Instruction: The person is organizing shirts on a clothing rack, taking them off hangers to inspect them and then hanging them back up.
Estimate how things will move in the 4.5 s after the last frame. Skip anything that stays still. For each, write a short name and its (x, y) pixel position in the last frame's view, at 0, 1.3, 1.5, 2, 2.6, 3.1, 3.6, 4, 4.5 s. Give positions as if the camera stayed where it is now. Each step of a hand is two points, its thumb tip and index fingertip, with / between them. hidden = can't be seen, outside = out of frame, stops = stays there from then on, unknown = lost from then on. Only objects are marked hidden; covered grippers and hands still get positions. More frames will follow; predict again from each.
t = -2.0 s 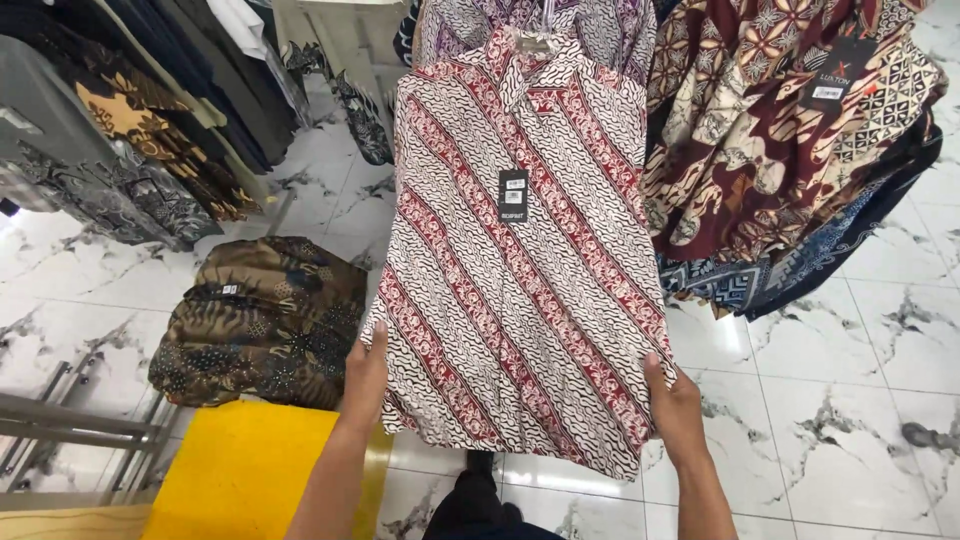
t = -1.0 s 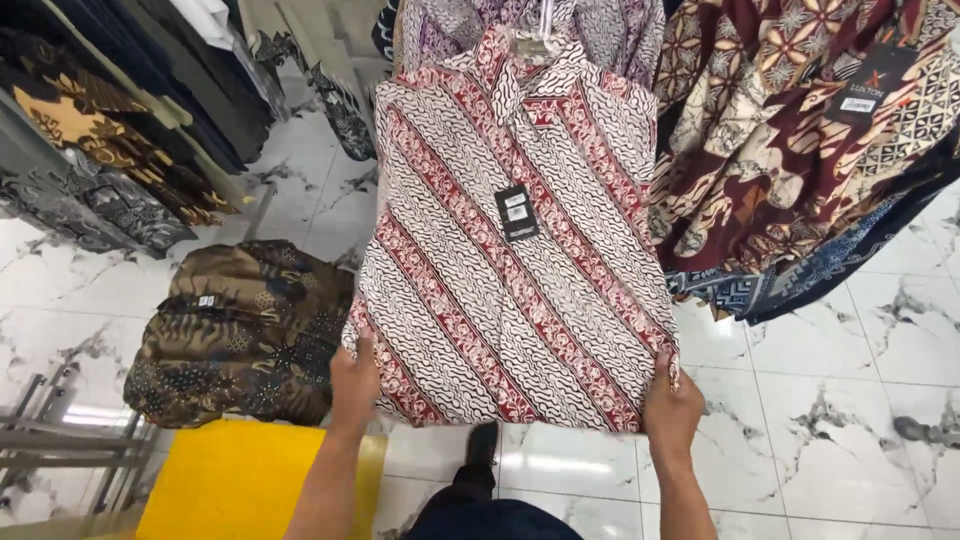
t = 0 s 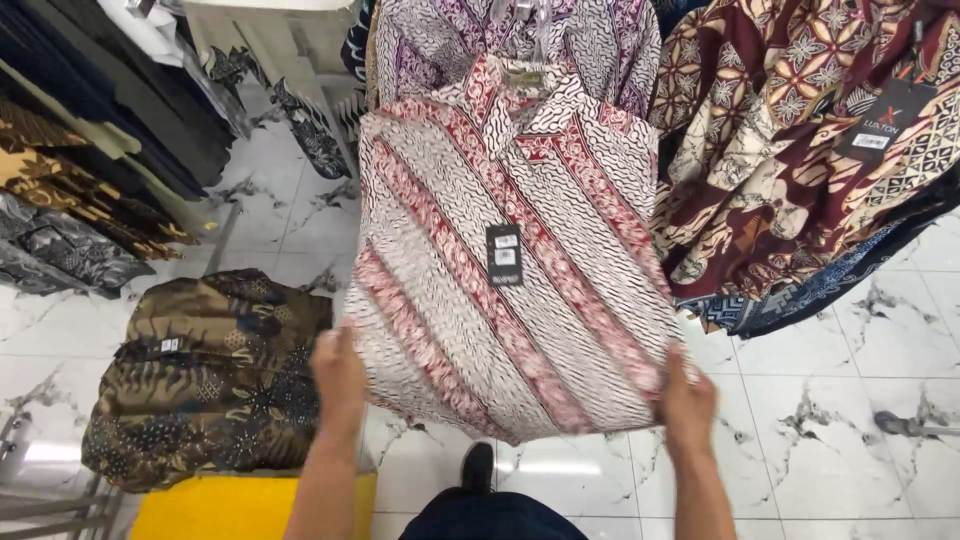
red and white striped batik shirt: (510, 262) (500, 244) (496, 246) (497, 248) (499, 236) (500, 232) (499, 221) (513, 228) (496, 204)
left hand: (362, 316)/(374, 340) (354, 293)/(348, 294) (343, 269)/(357, 272) (316, 272)/(320, 287) (351, 265)/(372, 266) (350, 225)/(346, 248) (345, 224)/(341, 252) (352, 213)/(350, 246) (360, 213)/(337, 215)
right hand: (667, 343)/(657, 368) (635, 326)/(620, 325) (635, 324)/(630, 325) (678, 317)/(657, 342) (643, 278)/(618, 292) (668, 270)/(653, 306) (645, 276)/(642, 304) (681, 258)/(675, 292) (637, 227)/(642, 228)

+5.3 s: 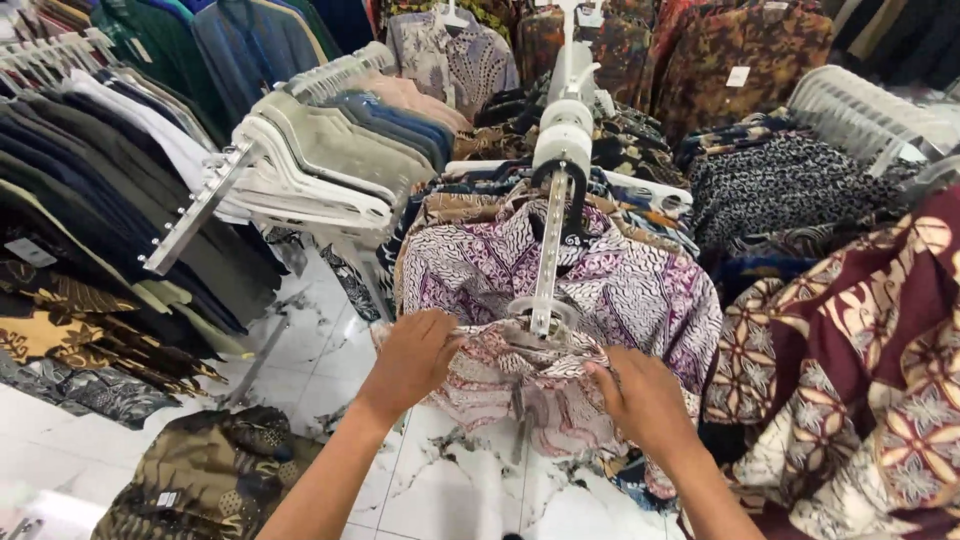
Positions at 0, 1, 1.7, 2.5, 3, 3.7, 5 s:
red and white striped batik shirt: (525, 387) (558, 298) (555, 307) (551, 299) (583, 262) (569, 267) (560, 297)
left hand: (464, 343)/(459, 335) (500, 232)/(497, 220) (497, 247)/(494, 234) (513, 200)/(514, 197) (536, 182)/(535, 162) (521, 207)/(517, 182) (488, 203)/(496, 194)
right hand: (589, 371)/(592, 362) (608, 247)/(625, 228) (601, 258)/(618, 245) (648, 246)/(647, 238) (645, 205)/(627, 192) (633, 201)/(623, 195) (623, 195)/(628, 198)

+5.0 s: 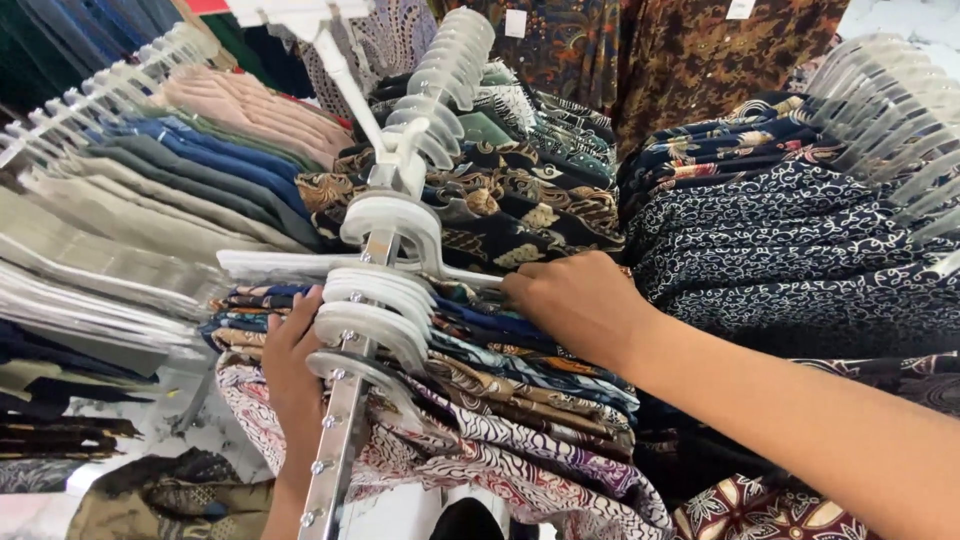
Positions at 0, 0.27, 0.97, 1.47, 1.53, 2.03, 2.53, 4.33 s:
red and white striped batik shirt: (427, 468) (430, 460) (436, 452) (442, 456) (441, 448) (444, 441) (418, 437) (418, 437)
clear plastic hanger: (420, 258) (418, 262) (456, 274) (671, 306) (707, 329) outside outside outside
left hand: (301, 342)/(328, 307) (304, 341)/(325, 302) (337, 351)/(329, 294) (356, 346)/(346, 303) (355, 348)/(348, 306) (317, 407)/(335, 338) outside outside
right hand: (521, 297)/(531, 298) (520, 307)/(525, 295) (604, 306)/(567, 274) (825, 327)/(804, 304) (873, 352)/(851, 325) outside outside outside

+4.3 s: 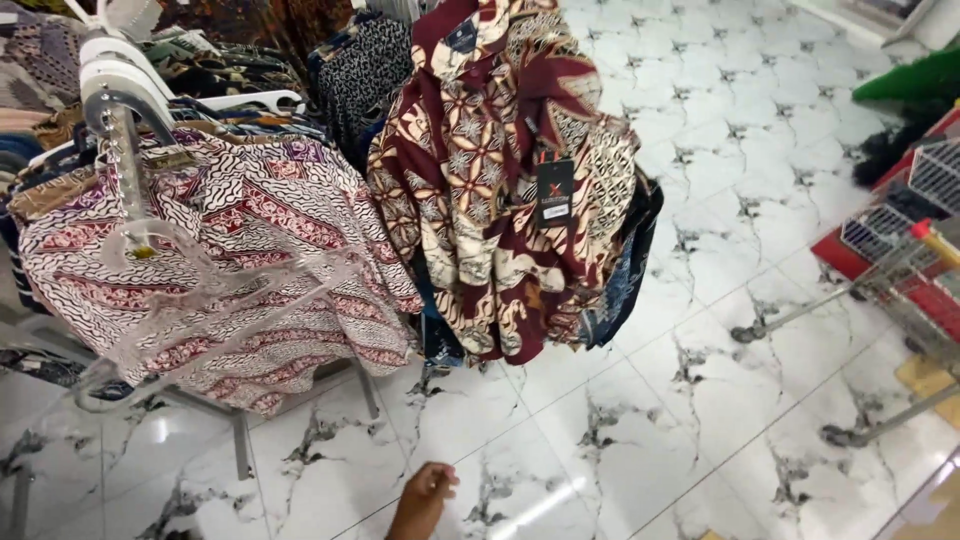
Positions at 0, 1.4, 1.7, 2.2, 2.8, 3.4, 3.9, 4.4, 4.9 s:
maroon and cream batik shirt: (502, 180) (504, 187) (505, 185) (513, 193) (550, 322) (491, 516) outside outside outside
left hand: (449, 469)/(455, 474) (440, 89)/(424, 72) (438, 83)/(451, 72) (462, 101)/(446, 80) (533, 280)/(511, 291) outside outside outside outside
right hand: (619, 518)/(615, 517) (523, 49)/outside (522, 46)/outside (566, 67)/(570, 51) (632, 263)/(633, 273) (540, 527)/(535, 514) (395, 500)/(356, 480) outside outside

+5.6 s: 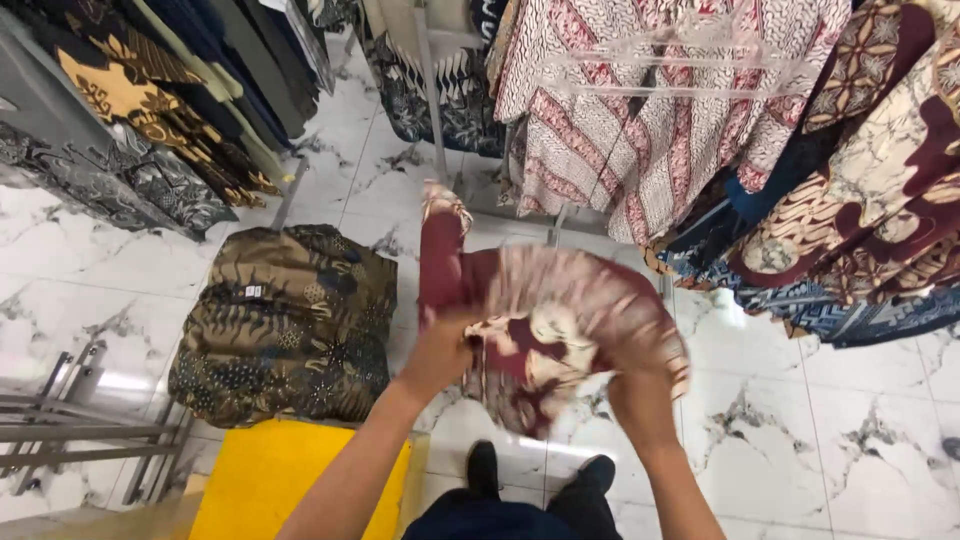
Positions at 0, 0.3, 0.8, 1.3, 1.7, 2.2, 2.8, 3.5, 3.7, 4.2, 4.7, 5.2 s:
clear plastic hanger: (675, 63) (675, 63) (675, 63) (675, 63) (675, 63) (675, 63) (668, 65) (693, 112) (684, 173) (679, 216) (626, 216) (622, 205)
maroon and cream batik shirt: (547, 330) (536, 428) (509, 319) (537, 387) (556, 360) (598, 283) (613, 199) (590, 183) (586, 189) (576, 198) (588, 159) (598, 174)
left hand: (470, 343)/(479, 341) (460, 392)/(459, 395) (462, 359)/(468, 362) (507, 332)/(499, 330) (489, 318)/(503, 306) (550, 241)/(550, 246) (589, 177)/(588, 172) (557, 145)/(547, 145) (547, 146)/(534, 145) (545, 169)/(535, 158) (618, 166)/(604, 140) (637, 171)/(622, 141)
right hand: (619, 381)/(612, 359) (612, 415)/(610, 424) (592, 407)/(578, 403) (595, 378)/(569, 373) (633, 346)/(611, 343) (669, 272)/(647, 270) (739, 55)/(752, 15) (763, 92)/(742, 105) (744, 160)/(727, 172) (738, 206)/(732, 227) (658, 207)/(660, 214) (646, 198)/(628, 184)

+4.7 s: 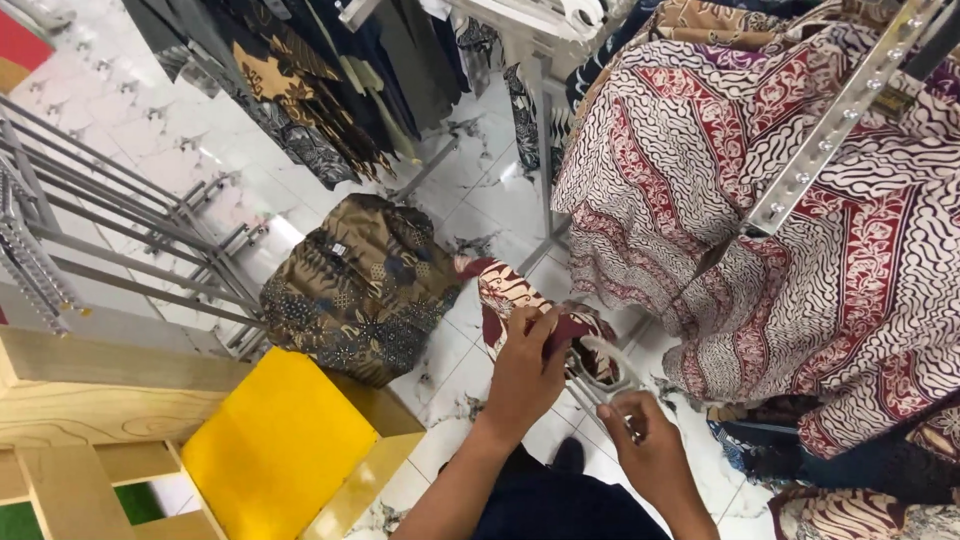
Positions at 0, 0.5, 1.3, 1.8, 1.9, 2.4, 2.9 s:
clear plastic hanger: (593, 387) (600, 373) (549, 389) (473, 385) (450, 378) (331, 361) (324, 425)
maroon and cream batik shirt: (533, 322) (547, 339) (511, 378) (420, 389) (397, 390) (287, 411) (246, 459)
left hand: (564, 346)/(564, 310) (573, 367)/(571, 325) (525, 395)/(515, 340) (409, 388)/(399, 353) (378, 385)/(369, 355) (256, 390)/(249, 389) (225, 453)/(228, 431)
right hand: (603, 410)/(613, 414) (600, 390)/(599, 360) (553, 393)/(557, 366) (538, 356)/(519, 325) (522, 358)/(507, 325) (374, 431)/(362, 390) (330, 467)/(331, 426)

